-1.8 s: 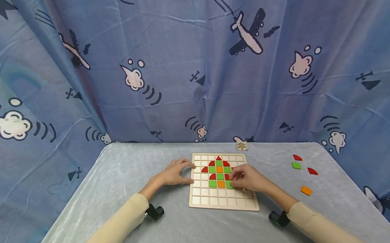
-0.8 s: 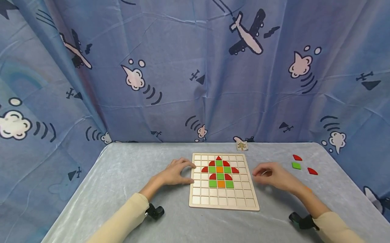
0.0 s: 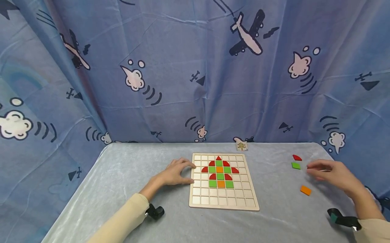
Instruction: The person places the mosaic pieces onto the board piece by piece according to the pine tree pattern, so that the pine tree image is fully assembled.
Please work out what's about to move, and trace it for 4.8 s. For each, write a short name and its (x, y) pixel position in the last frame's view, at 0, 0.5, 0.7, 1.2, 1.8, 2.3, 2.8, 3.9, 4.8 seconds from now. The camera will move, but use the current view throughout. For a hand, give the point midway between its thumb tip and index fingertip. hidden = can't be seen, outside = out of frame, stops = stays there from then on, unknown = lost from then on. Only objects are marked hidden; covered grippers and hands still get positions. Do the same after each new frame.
red quarter-circle tile: (312, 172) (312, 172) (311, 170) (311, 169) (311, 171) (302, 167) (278, 167) (243, 172) (223, 175)
right hand: (312, 169) (320, 170) (318, 170) (315, 170) (316, 170) (306, 167) (284, 166) (247, 171) (228, 175)

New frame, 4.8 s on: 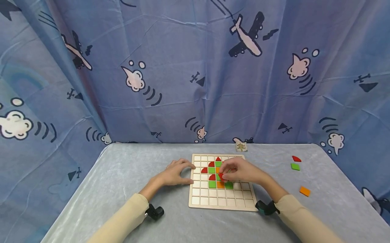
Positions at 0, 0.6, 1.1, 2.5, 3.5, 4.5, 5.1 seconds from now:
red quarter-circle tile: (222, 175) (215, 178) (209, 181) (205, 184) stops
right hand: (227, 176) (219, 174) (215, 178) (212, 181) (212, 182) (225, 177) (259, 167)

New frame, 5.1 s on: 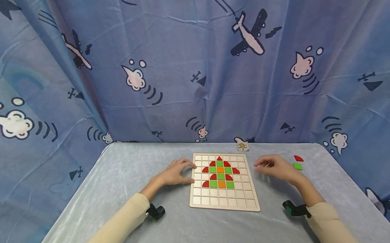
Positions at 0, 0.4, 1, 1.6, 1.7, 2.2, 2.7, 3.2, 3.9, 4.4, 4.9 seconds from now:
red quarter-circle tile: (299, 159) (299, 159) (299, 159) (299, 159) (299, 159) (299, 157) (300, 158) (301, 159) (283, 163) (266, 168) (255, 175)
right hand: (261, 168) (285, 165) (307, 158) (304, 157) (303, 157) (303, 159) (306, 160) (307, 160) (289, 163) (273, 168) (262, 175)

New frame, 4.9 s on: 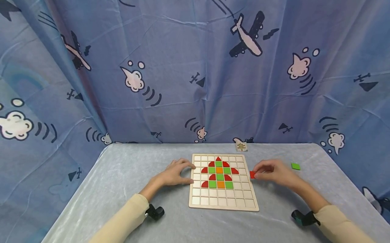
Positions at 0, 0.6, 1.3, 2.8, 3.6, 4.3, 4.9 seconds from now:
red quarter-circle tile: (253, 175) (241, 184) (237, 185) stops
right hand: (260, 174) (249, 183) (244, 186) (283, 174) (300, 167) (301, 164) (298, 167)

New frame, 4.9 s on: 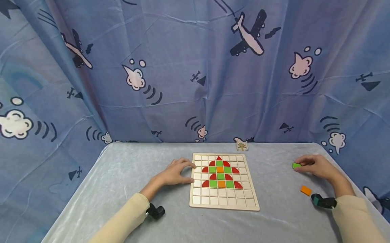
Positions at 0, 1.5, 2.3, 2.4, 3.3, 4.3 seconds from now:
green square tile: (296, 165) (284, 167) (258, 177) (255, 179) (234, 191) (223, 193)
right hand: (299, 167) (289, 166) (264, 175) (261, 176) (241, 188) (229, 190)

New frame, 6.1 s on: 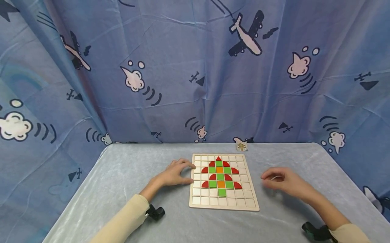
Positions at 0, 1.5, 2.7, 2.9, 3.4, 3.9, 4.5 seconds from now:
orange square tile: hidden (304, 189) (302, 185) (294, 184) (275, 184) (254, 189) (234, 196)
right hand: (268, 180) (308, 186) (306, 182) (299, 182) (281, 182) (260, 187) (241, 194)

